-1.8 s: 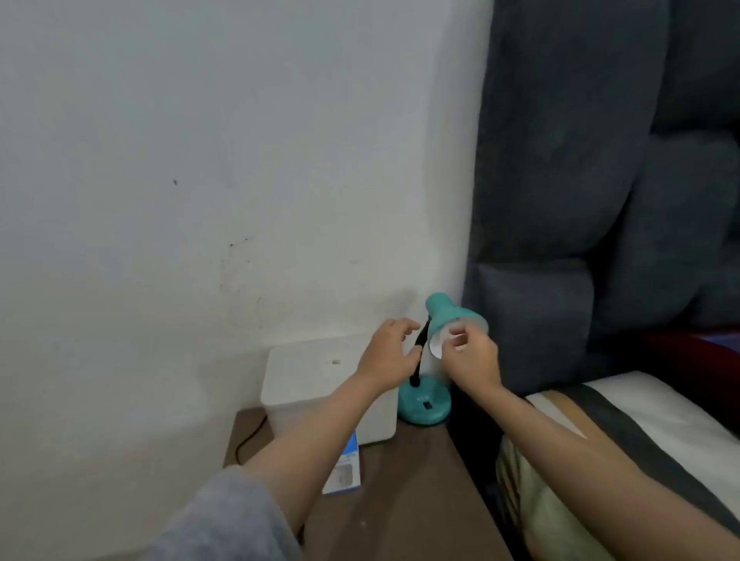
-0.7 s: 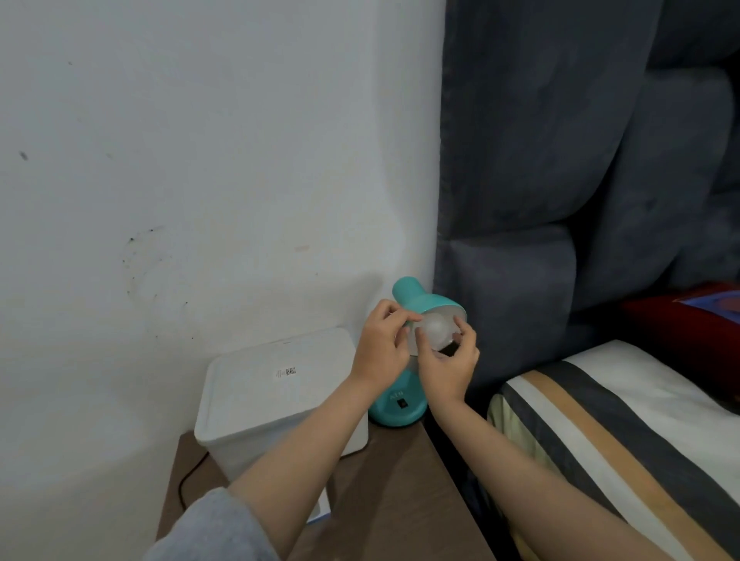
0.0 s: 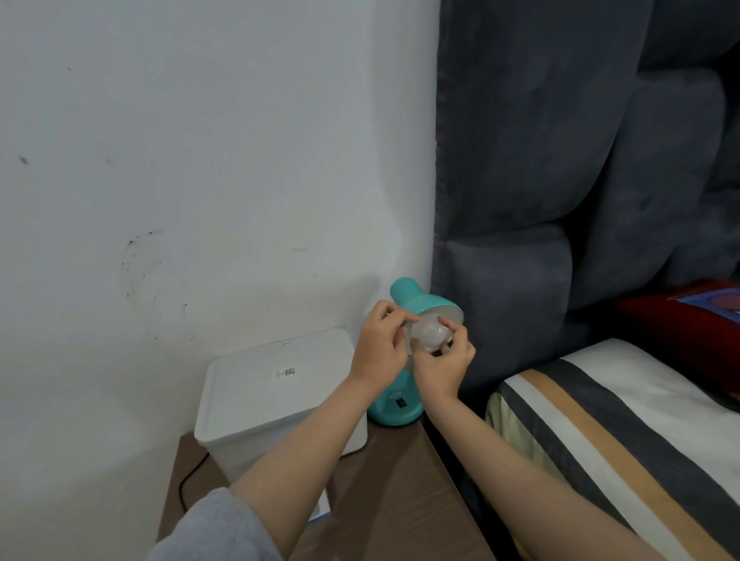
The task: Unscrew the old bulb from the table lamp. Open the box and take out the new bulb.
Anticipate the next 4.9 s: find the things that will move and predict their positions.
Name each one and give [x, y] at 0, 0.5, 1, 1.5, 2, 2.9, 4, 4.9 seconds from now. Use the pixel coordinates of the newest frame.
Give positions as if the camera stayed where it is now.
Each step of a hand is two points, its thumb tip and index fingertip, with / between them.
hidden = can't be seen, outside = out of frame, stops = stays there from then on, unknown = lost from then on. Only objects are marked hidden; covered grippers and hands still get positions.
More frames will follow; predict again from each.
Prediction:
white light bulb: [430, 333] [434, 330] [433, 331] [433, 331] [436, 333] [443, 336] [385, 473] [314, 513]
blue and white bulb carton: [320, 505] [320, 505] [320, 505] [320, 505] [320, 505] [320, 505] [320, 505] [295, 484]
left hand: [400, 329]/[417, 319] [400, 328]/[417, 317] [401, 328]/[417, 318] [401, 329]/[416, 318] [400, 329]/[417, 319] [400, 330]/[418, 320] [326, 442]/[325, 420] [304, 479]/[278, 455]
right hand: [411, 341]/[436, 319] [420, 323]/[448, 323] [418, 328]/[445, 320] [417, 343]/[443, 317] [419, 329]/[448, 321] [428, 326]/[444, 326] [381, 438]/[405, 430] [327, 474]/[330, 452]

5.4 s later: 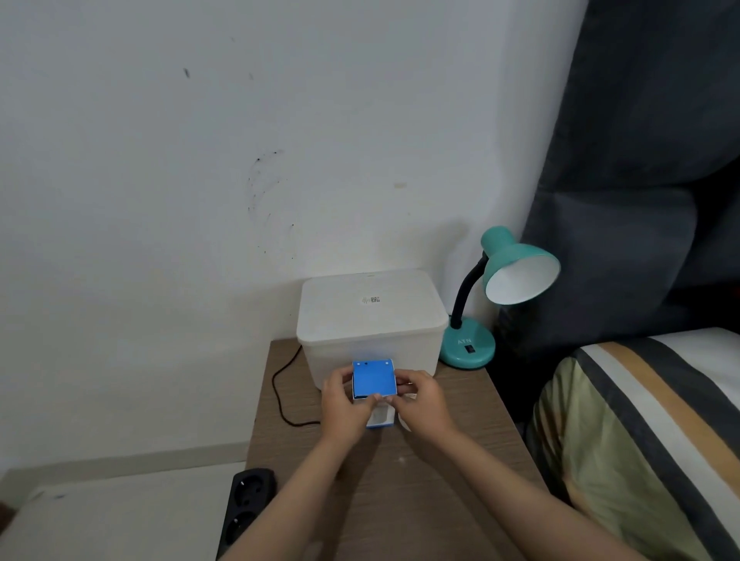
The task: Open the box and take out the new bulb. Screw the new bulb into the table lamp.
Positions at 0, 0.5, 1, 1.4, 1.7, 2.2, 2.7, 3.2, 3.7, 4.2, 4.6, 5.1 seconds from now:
white light bulb: hidden hidden hidden hidden [369, 398] [368, 399] [389, 375] [415, 417] [421, 430] [426, 443] [454, 392] [545, 312]
blue and white bulb carton: [375, 391] [373, 400] [372, 401] [369, 402] [369, 412] [370, 420] [370, 420] [371, 418] [370, 420] [369, 410] [371, 395] [363, 369]
left hand: [381, 396]/[360, 369] [372, 402]/[357, 377] [368, 395]/[354, 374] [375, 384]/[354, 365] [376, 413]/[352, 362] [370, 428]/[351, 371] [377, 427]/[350, 371] [375, 424]/[359, 383] [374, 425]/[353, 385] [369, 413]/[360, 397] [370, 395]/[364, 380] [479, 305]/[479, 280]
right hand: [389, 398]/[393, 375] [387, 404]/[390, 382] [385, 404]/[390, 381] [383, 402]/[387, 354] [382, 396]/[383, 350] [366, 417]/[370, 382] [394, 363]/[394, 345] [380, 364]/[383, 350] [379, 407]/[379, 395] [405, 385]/[403, 400] [457, 374]/[456, 375] [533, 318]/[559, 300]

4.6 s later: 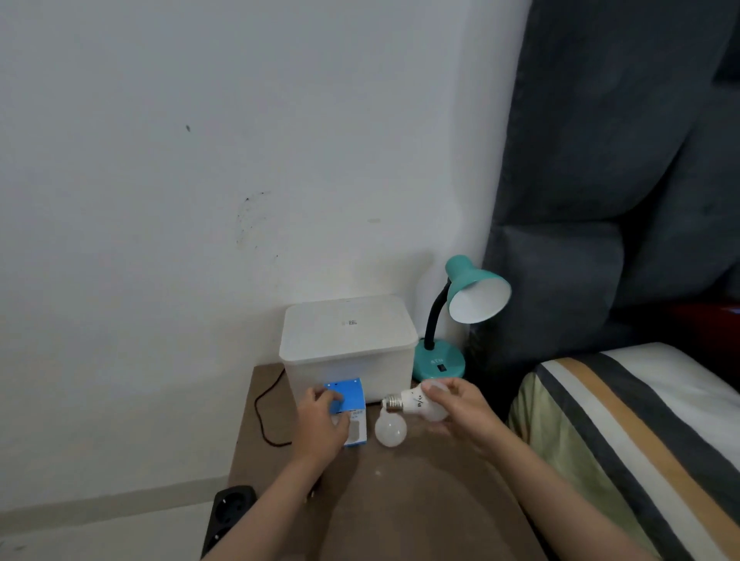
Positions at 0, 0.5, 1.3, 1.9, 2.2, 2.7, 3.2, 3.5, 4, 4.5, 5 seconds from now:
white light bulb: [422, 401] [497, 327] [479, 301] stops
blue and white bulb carton: [348, 409] [345, 382] stops
left hand: [347, 410]/[342, 397] [440, 322]/[439, 300] [455, 292]/[474, 277] [459, 291]/[477, 277] stops
right hand: [423, 385]/[424, 387] [487, 333]/[508, 315] [466, 305]/[483, 286] [467, 310]/[489, 293] [466, 310]/[490, 291] [467, 314]/[491, 295] [470, 307]/[491, 297] [465, 312]/[490, 298] [469, 310]/[492, 300] [467, 310]/[493, 296] [467, 313]/[486, 291]

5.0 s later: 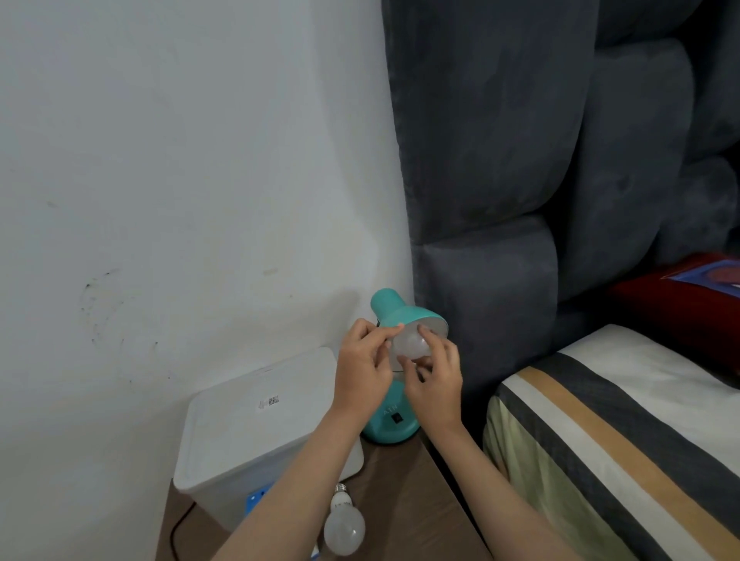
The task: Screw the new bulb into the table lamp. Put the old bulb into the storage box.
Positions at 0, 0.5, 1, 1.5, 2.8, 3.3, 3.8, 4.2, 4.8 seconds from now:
white storage box lid: [262, 411] [262, 411] [262, 411] [262, 411] [262, 411] [266, 408] [271, 402] [267, 390] outside
left hand: [386, 340]/[401, 323] [388, 341]/[402, 323] [388, 341]/[404, 323] [385, 339]/[400, 323] [386, 365]/[385, 334] [249, 457]/[189, 433] [236, 459]/[193, 433] [226, 467]/[159, 425] outside
right hand: [402, 360]/[418, 329] [402, 354]/[424, 331] [400, 356]/[427, 331] [404, 360]/[417, 328] [403, 368]/[421, 343] [282, 440]/[318, 368] [284, 443]/[318, 372] [279, 452]/[318, 364] outside

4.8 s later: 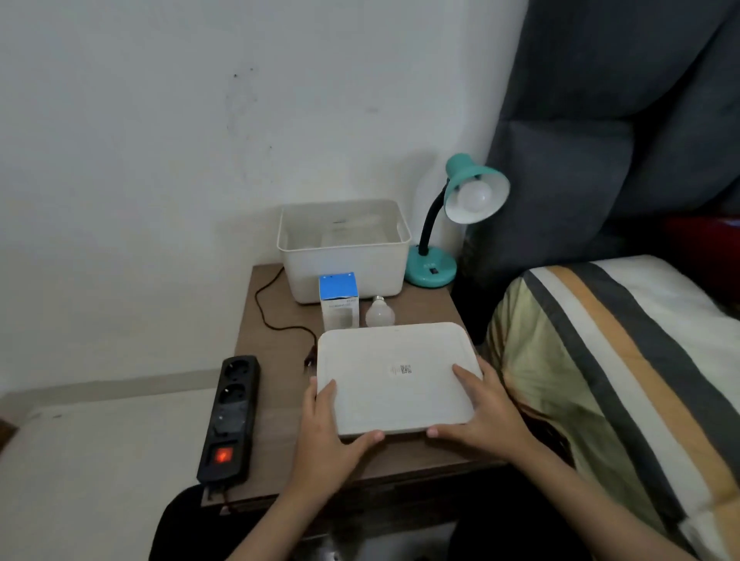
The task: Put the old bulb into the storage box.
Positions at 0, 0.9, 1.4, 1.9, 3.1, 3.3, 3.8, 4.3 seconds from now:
white light bulb: [379, 313] [379, 313] [382, 311] [371, 218] [354, 218] stops
white storage box lid: [398, 377] [406, 405] [406, 405] [406, 405] [406, 405] [406, 405] [405, 393] [369, 274]
left hand: [383, 431]/[333, 377] [351, 318]/[314, 286] [331, 244]/[279, 227] [334, 238]/[279, 226] [343, 278]/[311, 266] [360, 371]/[329, 354] [374, 411]/[349, 398] [341, 290]/[315, 289]
right hand: [429, 429]/[457, 361] [383, 334]/[392, 310] [369, 313]/[381, 300] [367, 225]/[367, 202] [389, 302]/[393, 279] [417, 374]/[426, 350] [439, 410]/[459, 381] [403, 284]/[416, 266]

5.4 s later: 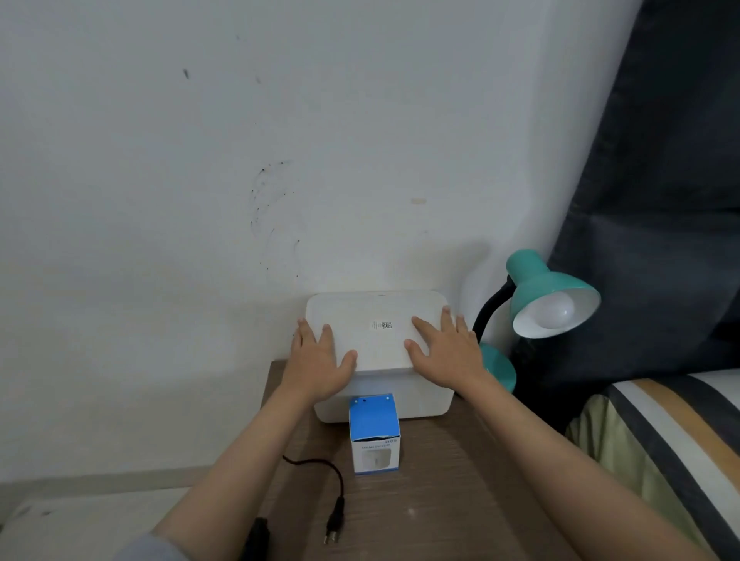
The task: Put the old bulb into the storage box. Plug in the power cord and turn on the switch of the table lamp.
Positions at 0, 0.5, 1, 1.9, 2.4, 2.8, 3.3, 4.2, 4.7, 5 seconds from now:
black power plug with cord: [335, 519] [335, 519] [335, 519] [327, 520] [267, 535] [241, 537] [235, 552] [233, 543] stops
left hand: [353, 349]/[324, 320] [360, 345]/[331, 310] [348, 362]/[322, 336] outside outside outside outside outside/[291, 544] [476, 487]/[453, 442] [480, 472]/[459, 429]
right hand: [409, 340]/[416, 315] [396, 335]/[410, 304] [387, 353]/[391, 340] [321, 517]/[318, 502] [260, 529]/[265, 509] [231, 541]/[239, 529] [229, 556]/[234, 544] [346, 544]/[335, 526] [497, 441]/[495, 427] [488, 399]/[493, 378]

